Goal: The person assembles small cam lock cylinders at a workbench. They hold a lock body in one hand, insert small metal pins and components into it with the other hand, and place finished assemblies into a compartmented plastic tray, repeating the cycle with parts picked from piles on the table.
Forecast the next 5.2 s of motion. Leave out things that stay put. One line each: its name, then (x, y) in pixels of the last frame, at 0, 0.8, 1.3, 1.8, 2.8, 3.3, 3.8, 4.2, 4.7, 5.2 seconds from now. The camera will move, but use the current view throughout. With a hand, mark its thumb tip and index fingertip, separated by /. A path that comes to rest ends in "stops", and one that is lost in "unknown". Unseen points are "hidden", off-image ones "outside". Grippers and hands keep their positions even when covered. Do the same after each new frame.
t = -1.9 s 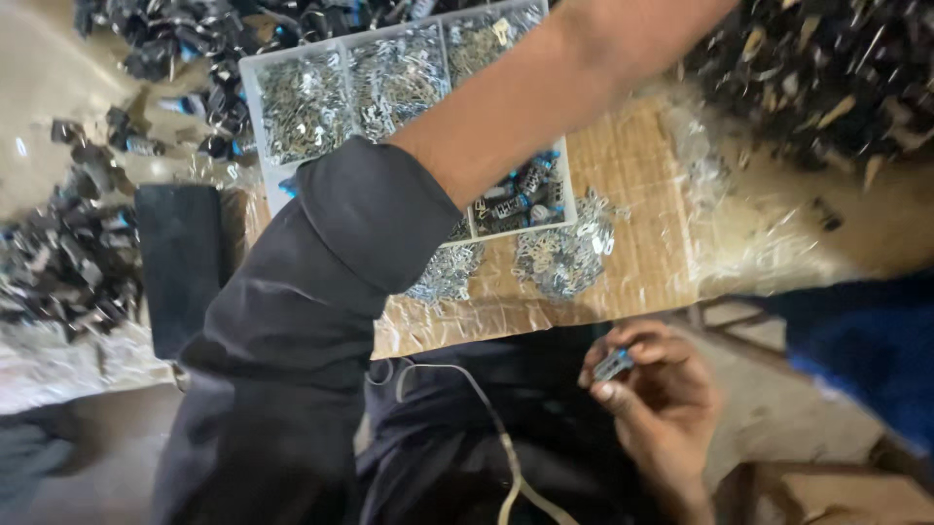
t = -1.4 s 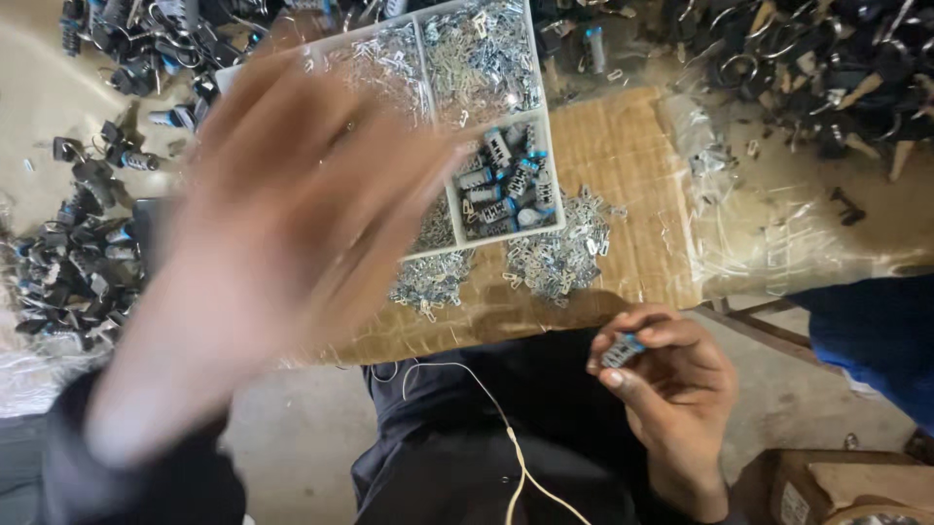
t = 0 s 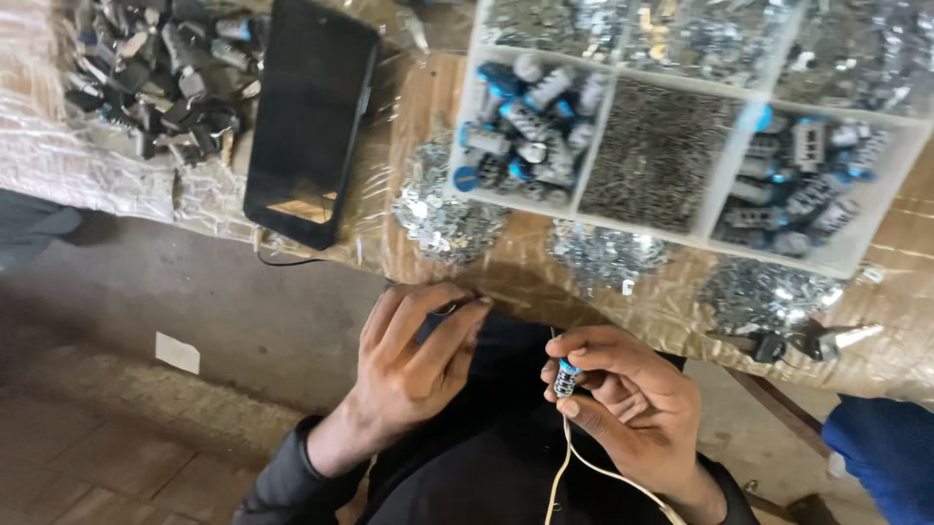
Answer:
grey lock cylinder with blue cap: (566, 378) (559, 378) (582, 381) (591, 378) (607, 392) (605, 391) (582, 383) (619, 403) (634, 421) (617, 391)
left hand: (467, 325)/(490, 293) (498, 313)/(499, 259) (494, 319)/(495, 284) (523, 354)/(535, 341) (524, 332)/(534, 325) (528, 328)/(562, 311) (578, 373)/(590, 371) (602, 385)/(628, 343) (597, 337)/(627, 302) (597, 402)/(611, 393)
right hand: (569, 401)/(574, 354) (553, 400)/(564, 357) (573, 408)/(592, 363) (583, 401)/(602, 355) (597, 414)/(621, 371) (595, 410)/(616, 367) (581, 403)/(594, 362) (605, 426)/(627, 392) (621, 436)/(648, 404) (605, 414)/(627, 372)

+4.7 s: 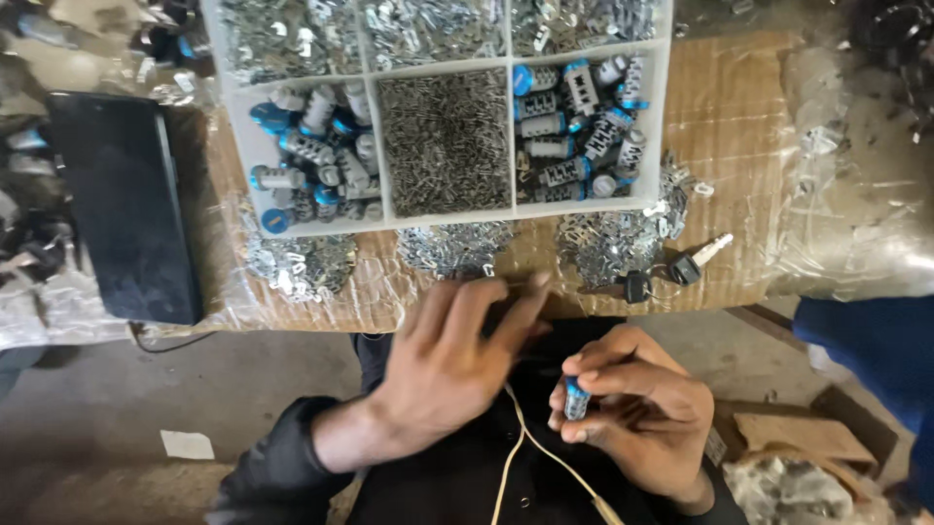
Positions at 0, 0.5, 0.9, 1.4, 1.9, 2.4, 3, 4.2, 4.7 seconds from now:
grey lock cylinder with blue cap: (576, 400) (554, 374) (500, 376) (498, 374) (516, 377) (508, 384) (529, 361) (593, 393) (602, 386)
left hand: (517, 328)/(532, 287) (525, 395)/(523, 386) (460, 407)/(458, 385) (416, 314)/(389, 262) (409, 322)/(385, 275) (403, 346)/(389, 289) (464, 375)/(465, 355) (544, 331)/(553, 287) (533, 337)/(560, 304)
right hand: (570, 417)/(583, 380) (549, 401)/(557, 354) (508, 400)/(501, 357) (499, 394)/(496, 347) (516, 399)/(514, 350) (509, 401)/(505, 357) (528, 386)/(531, 337) (586, 419)/(600, 375) (591, 413)/(611, 359)

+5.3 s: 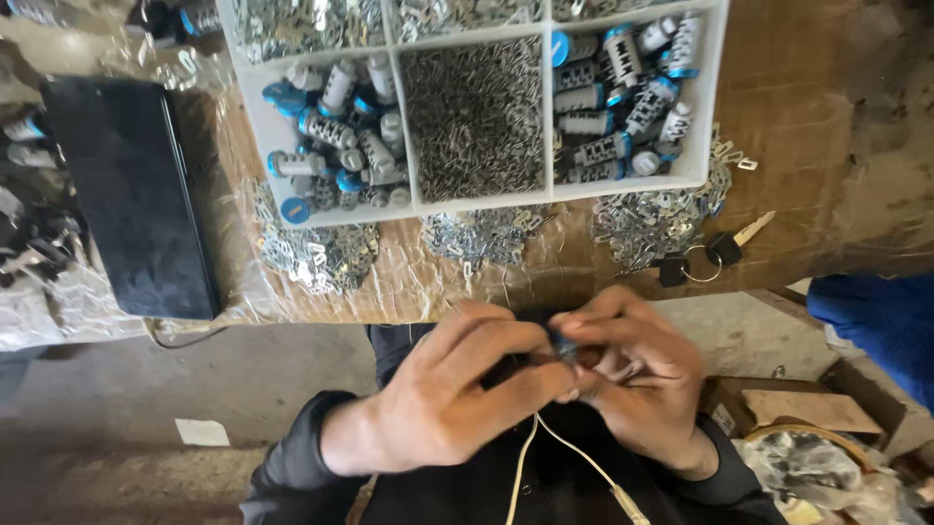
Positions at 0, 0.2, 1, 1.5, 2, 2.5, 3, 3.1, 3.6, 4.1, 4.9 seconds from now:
grey lock cylinder with blue cap: (566, 354) (549, 395) (622, 372) (578, 352) (554, 344) (542, 386) (774, 307) (651, 318) hidden hidden hidden
black-headed keys on a ring: (702, 260) (702, 260) (702, 260) (702, 260) (702, 260) (702, 260) (671, 324) (460, 326) (445, 419) hidden hidden
left hand: (531, 387)/(556, 370) (541, 409)/(556, 361) (571, 310)/(574, 256) (497, 338)/(492, 327) (530, 366)/(523, 361) (550, 400)/(565, 368) (637, 333)/(646, 292) (552, 366)/(542, 313) (472, 428)/(500, 403) (452, 153)/(459, 114) (492, 138)/(483, 112)
right hand: (565, 376)/(569, 330) (559, 423)/(551, 376) (612, 403)/(632, 354) (572, 381)/(590, 324) (552, 370)/(557, 319) (559, 409)/(554, 368) (760, 321)/(784, 305) (665, 327)/(679, 305) (516, 393)/(509, 359) (711, 129)/(679, 93) (558, 147)/(568, 55)

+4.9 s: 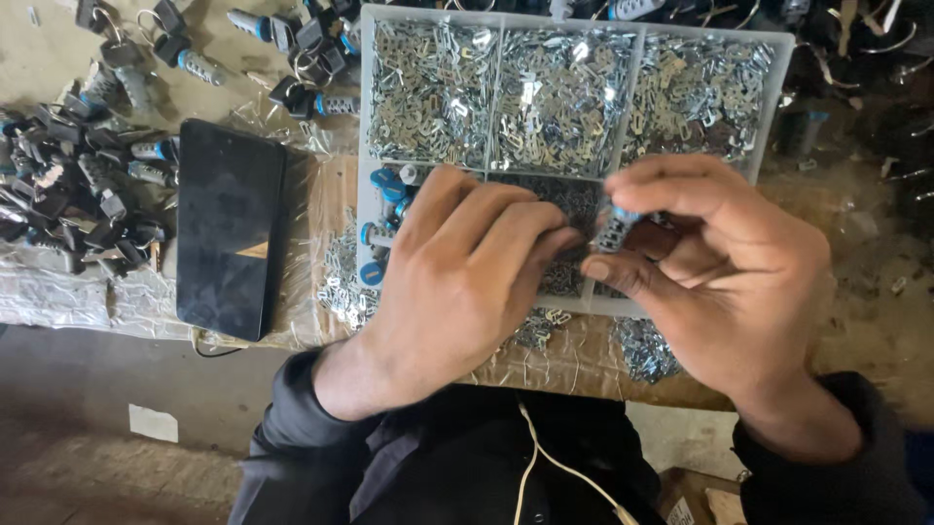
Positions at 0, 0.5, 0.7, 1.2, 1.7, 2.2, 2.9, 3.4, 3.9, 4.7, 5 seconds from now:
grey lock cylinder with blue cap: (614, 229) (595, 261) (586, 265) (620, 225) (602, 247) (595, 254) (613, 215) (591, 239) (618, 208) (586, 249) (598, 238)
left hand: (551, 241)/(552, 224) (571, 259)/(532, 234) (571, 266)/(531, 237) (571, 244)/(565, 225) (568, 251)/(545, 229) (565, 248)/(510, 259) (564, 237)/(557, 224) (566, 247)/(567, 226) (562, 242)/(559, 219) (566, 264)/(566, 236) (553, 257)/(554, 241)
right hand: (604, 260)/(628, 195) (585, 286)/(609, 246) (578, 285)/(602, 251) (607, 248)/(635, 199) (591, 266)/(619, 229) (578, 265)/(609, 236) (604, 237)/(628, 188) (596, 251)/(614, 222) (611, 240)/(640, 187) (597, 257)/(610, 229) (590, 247)/(613, 216)

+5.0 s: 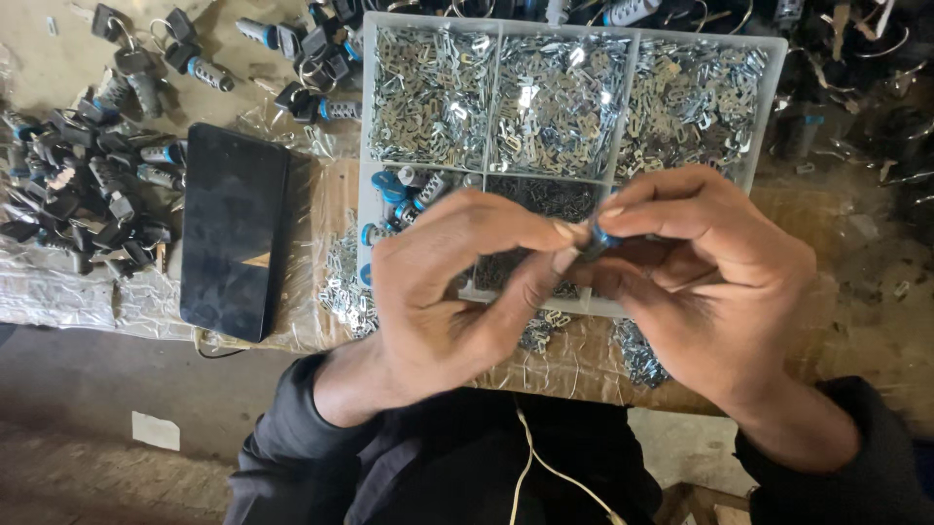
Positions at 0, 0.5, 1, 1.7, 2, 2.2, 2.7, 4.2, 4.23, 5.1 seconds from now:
grey lock cylinder with blue cap: (597, 241) (591, 261) (602, 225) (607, 239) (619, 220) (610, 228) (599, 231) (604, 260) (601, 258) (593, 262)
left hand: (552, 258)/(553, 242) (568, 268)/(564, 246) (559, 237)/(556, 215) (574, 246)/(554, 227) (569, 242)/(565, 218) (567, 249)/(560, 218) (553, 260)/(541, 231) (580, 267)/(555, 257) (582, 266)/(559, 253) (564, 257)/(532, 225)
right hand: (590, 249)/(611, 218) (582, 260)/(604, 238) (601, 248)/(623, 200) (595, 255)/(632, 220) (603, 246)/(636, 194) (602, 248)/(632, 199) (596, 247)/(617, 205) (592, 259)/(623, 241) (594, 255)/(623, 238) (586, 268)/(617, 239)

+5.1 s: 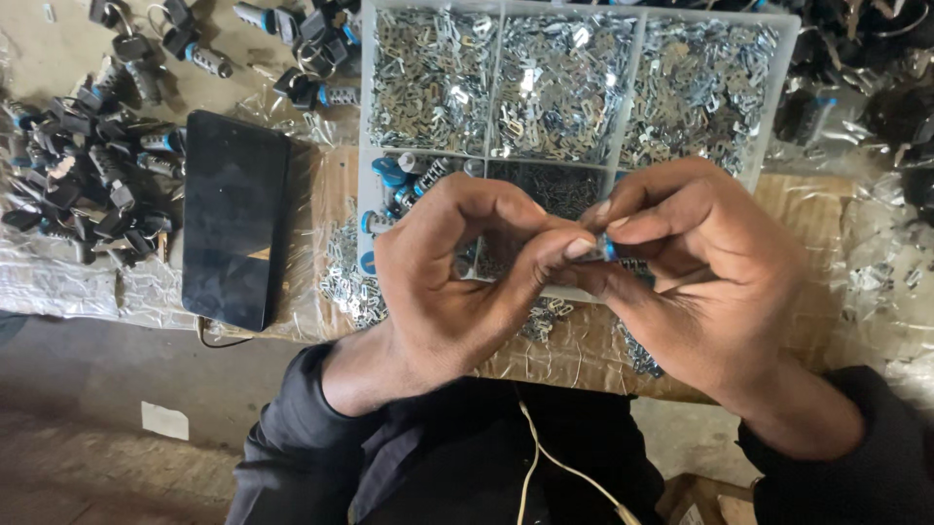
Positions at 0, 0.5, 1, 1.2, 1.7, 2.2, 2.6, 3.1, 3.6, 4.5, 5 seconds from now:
grey lock cylinder with blue cap: (597, 249) (613, 212) (599, 242) (601, 243) (615, 209) (730, 418) (637, 427) (783, 412) (745, 312) (483, 429) (510, 420)
left hand: (568, 244)/(534, 212) (563, 220)/(561, 201) (563, 236)/(524, 217) (565, 249)/(522, 233) (553, 230)/(558, 212) (639, 300)/(652, 283) (924, 20)/outside (584, 439)/(619, 433) (561, 383)/(604, 360) (448, 365)/(440, 316) (441, 370)/(431, 334)
right hand: (590, 256)/(622, 226) (598, 232)/(632, 191) (597, 248)/(624, 218) (594, 250)/(627, 227) (603, 233)/(636, 173) (708, 441)/(749, 407) (623, 445)/(656, 415) (760, 431)/(828, 427) (724, 344)/(783, 314) (494, 452)/(487, 404) (507, 448)/(511, 397)

